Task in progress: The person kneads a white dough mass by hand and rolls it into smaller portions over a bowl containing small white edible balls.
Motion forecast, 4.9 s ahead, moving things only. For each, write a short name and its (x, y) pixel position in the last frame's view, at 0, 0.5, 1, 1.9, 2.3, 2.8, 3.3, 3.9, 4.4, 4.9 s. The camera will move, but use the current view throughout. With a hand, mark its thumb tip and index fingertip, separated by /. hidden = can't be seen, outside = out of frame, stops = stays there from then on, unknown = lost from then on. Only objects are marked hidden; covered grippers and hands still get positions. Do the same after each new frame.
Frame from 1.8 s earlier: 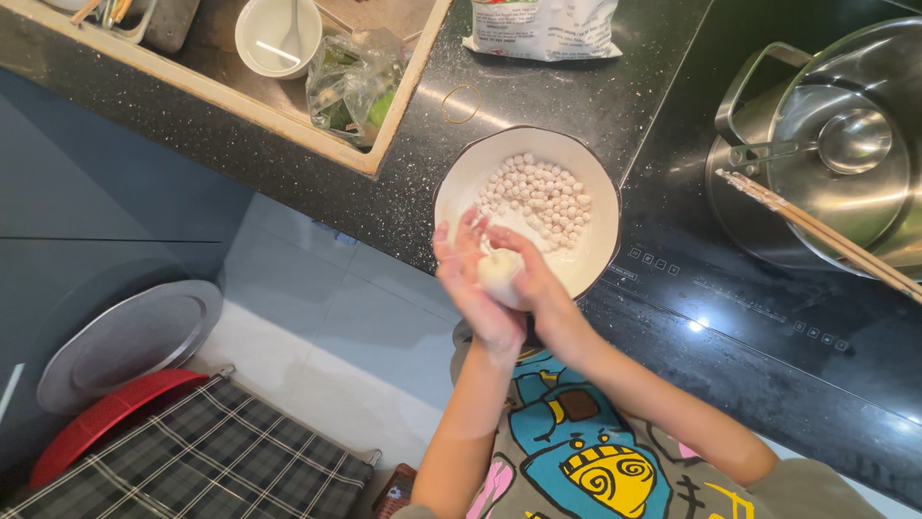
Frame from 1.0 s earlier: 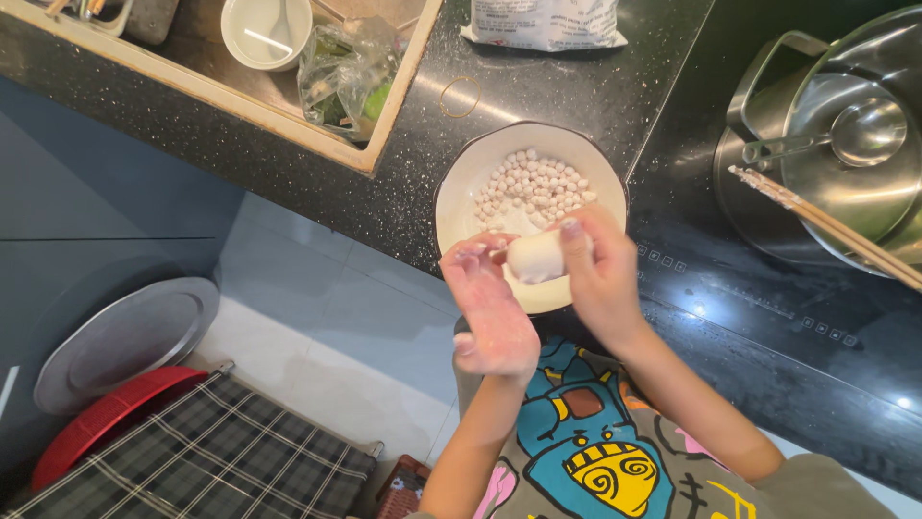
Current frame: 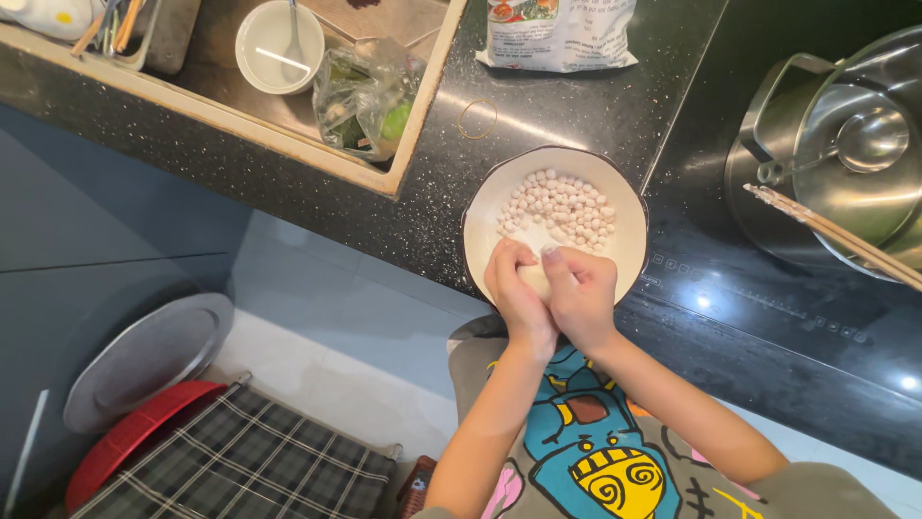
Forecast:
white dough mass: (536, 278) (540, 288) (557, 291) (550, 287) (522, 267) (537, 280) (557, 299) (567, 304) (572, 307) (618, 271)
left hand: (512, 248)/(523, 267) (501, 225)/(499, 259) (524, 253)/(503, 202) (533, 239)/(536, 202) (466, 241)/(471, 222) (467, 239)/(522, 260) (512, 234)/(526, 280) (560, 251)/(498, 199) (506, 261)/(532, 196) (598, 299)/(572, 261)
right hand: (549, 253)/(548, 283) (550, 221)/(557, 262) (572, 227)/(514, 225) (619, 237)/(538, 269) (574, 286)/(586, 221) (543, 273)/(566, 296) (569, 218)/(561, 242) (582, 251)/(528, 231) (571, 266)/(566, 278) (628, 211)/(639, 252)

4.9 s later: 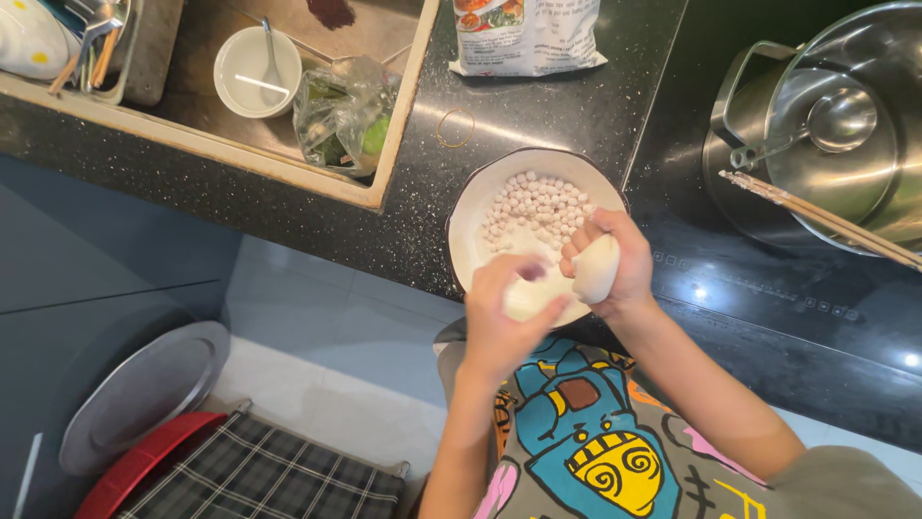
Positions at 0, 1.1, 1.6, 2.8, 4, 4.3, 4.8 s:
white dough mass: (595, 268) (572, 264) (565, 267) (593, 269) stops
left hand: (572, 296)/(545, 262) (554, 305)/(534, 251) (539, 277)/(530, 289) (512, 277)/(505, 268) (509, 263)/(516, 230) (519, 262)/(520, 229) (541, 269)/(528, 231)
right hand: (598, 210)/(613, 249) (581, 214)/(582, 236) (576, 219)/(579, 243) (609, 223)/(609, 247) (580, 245)/(600, 258) stops

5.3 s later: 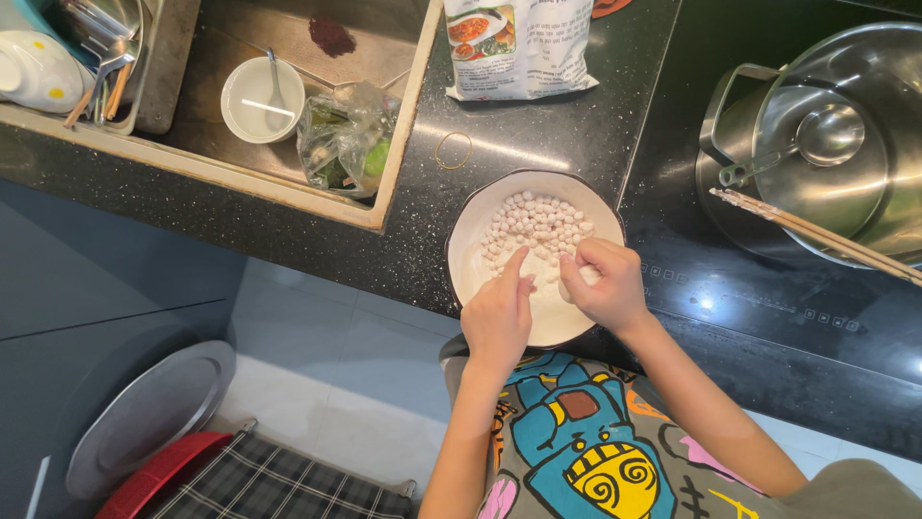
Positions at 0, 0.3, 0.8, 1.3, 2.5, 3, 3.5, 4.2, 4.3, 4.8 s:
left hand: (526, 282)/(523, 250) (539, 289)/(521, 249) (534, 283)/(520, 246) (521, 275)/(518, 247) (565, 313)/(552, 296) (546, 302)/(545, 303) (561, 317)/(547, 285) (506, 297)/(494, 296) (504, 293)/(499, 290) (513, 296)/(518, 286)
right hand: (565, 258)/(584, 269) (564, 258)/(583, 269) (562, 258)/(582, 268) (562, 257)/(582, 267) (592, 255)/(587, 278) (592, 254)/(588, 275) (594, 250)/(593, 273) (618, 237)/(614, 262) (616, 238)/(614, 263) (604, 241)/(607, 268)

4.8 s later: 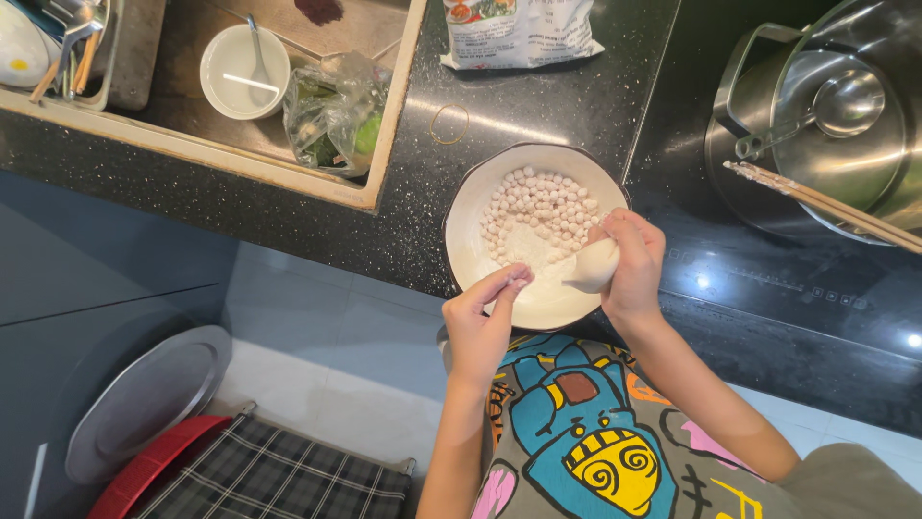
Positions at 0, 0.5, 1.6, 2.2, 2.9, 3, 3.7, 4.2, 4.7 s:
white dough mass: (595, 264) (595, 263) (596, 262) (592, 263) (594, 263) (592, 262) (572, 279) (570, 274) (568, 273)
left hand: (514, 280)/(518, 270) (508, 276)/(527, 281) (517, 284)/(519, 272) (532, 283)/(523, 273) (520, 278)/(516, 260) (550, 295)/(539, 272) (558, 298)/(547, 302) (564, 312)/(539, 267) (547, 307)/(537, 288)
right hand: (609, 221)/(612, 249) (608, 219)/(609, 246) (609, 217)/(611, 243) (606, 220)/(605, 246) (616, 213)/(608, 241) (640, 196)/(612, 245) (586, 226)/(574, 263) (583, 227)/(568, 254) (578, 227)/(570, 251)

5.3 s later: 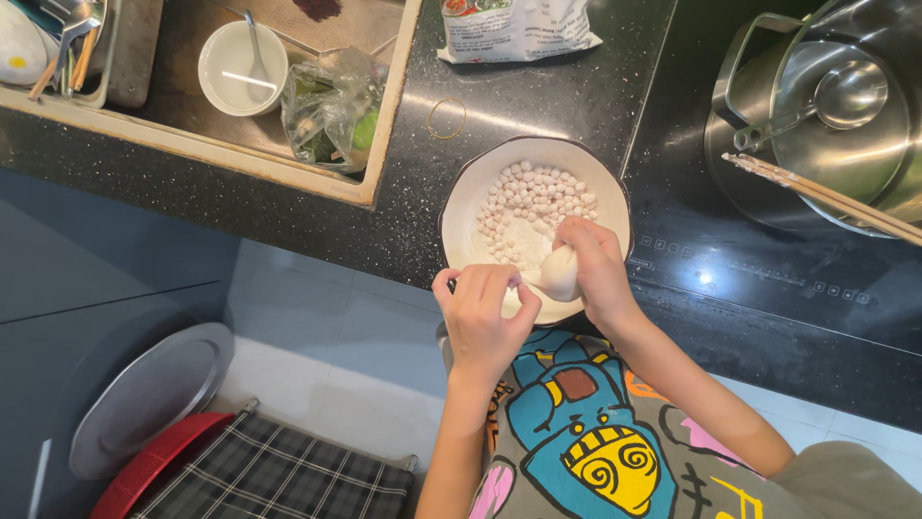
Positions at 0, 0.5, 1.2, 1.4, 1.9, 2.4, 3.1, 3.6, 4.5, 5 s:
white dough mass: (559, 272) (565, 271) (567, 268) (567, 267) (567, 267) (569, 268) (563, 269) (572, 265) (582, 261) (590, 260)
left hand: (524, 286)/(515, 278) (521, 282)/(516, 295) (522, 285)/(519, 294) (543, 297)/(528, 282) (528, 284)/(530, 280) (551, 297)/(533, 283) (523, 279)/(528, 276) (527, 287)/(521, 285) (516, 273)/(508, 275) (519, 285)/(513, 281)
right hand: (565, 228)/(560, 250) (571, 226)/(565, 249) (573, 221)/(568, 245) (572, 220)/(568, 244) (574, 222)/(569, 244) (575, 222)/(569, 244) (570, 224)/(566, 246) (580, 221)/(575, 243) (591, 216)/(585, 240) (601, 214)/(593, 236)

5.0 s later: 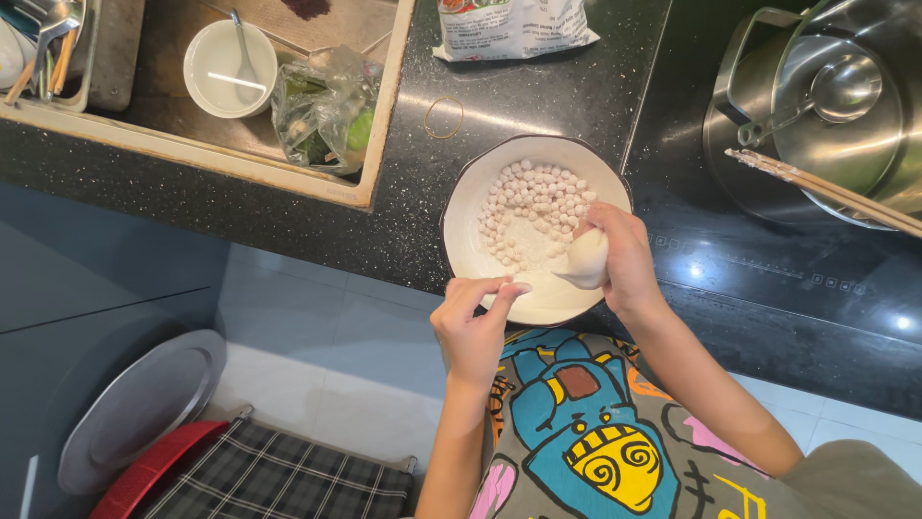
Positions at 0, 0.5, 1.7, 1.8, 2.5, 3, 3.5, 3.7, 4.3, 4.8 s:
white dough mass: (586, 258) (582, 259) (575, 252) (575, 254) (575, 249) (572, 253) (577, 250) (577, 254) (565, 279) (564, 287)
left hand: (516, 285)/(510, 281) (506, 275)/(490, 231) (504, 280)/(468, 262) (518, 276)/(480, 253) (496, 264)/(471, 219) (498, 271)/(517, 289) (491, 262)/(460, 240) (499, 262)/(473, 255) (485, 277)/(484, 254) (468, 286)/(437, 267)
right hand: (596, 212)/(589, 234) (590, 212)/(582, 236) (580, 210)/(574, 231) (580, 211)/(575, 231) (582, 205)/(576, 225) (577, 210)/(571, 232) (588, 201)/(577, 217) (625, 207)/(592, 183) (538, 265)/(533, 254) (546, 261)/(542, 264)

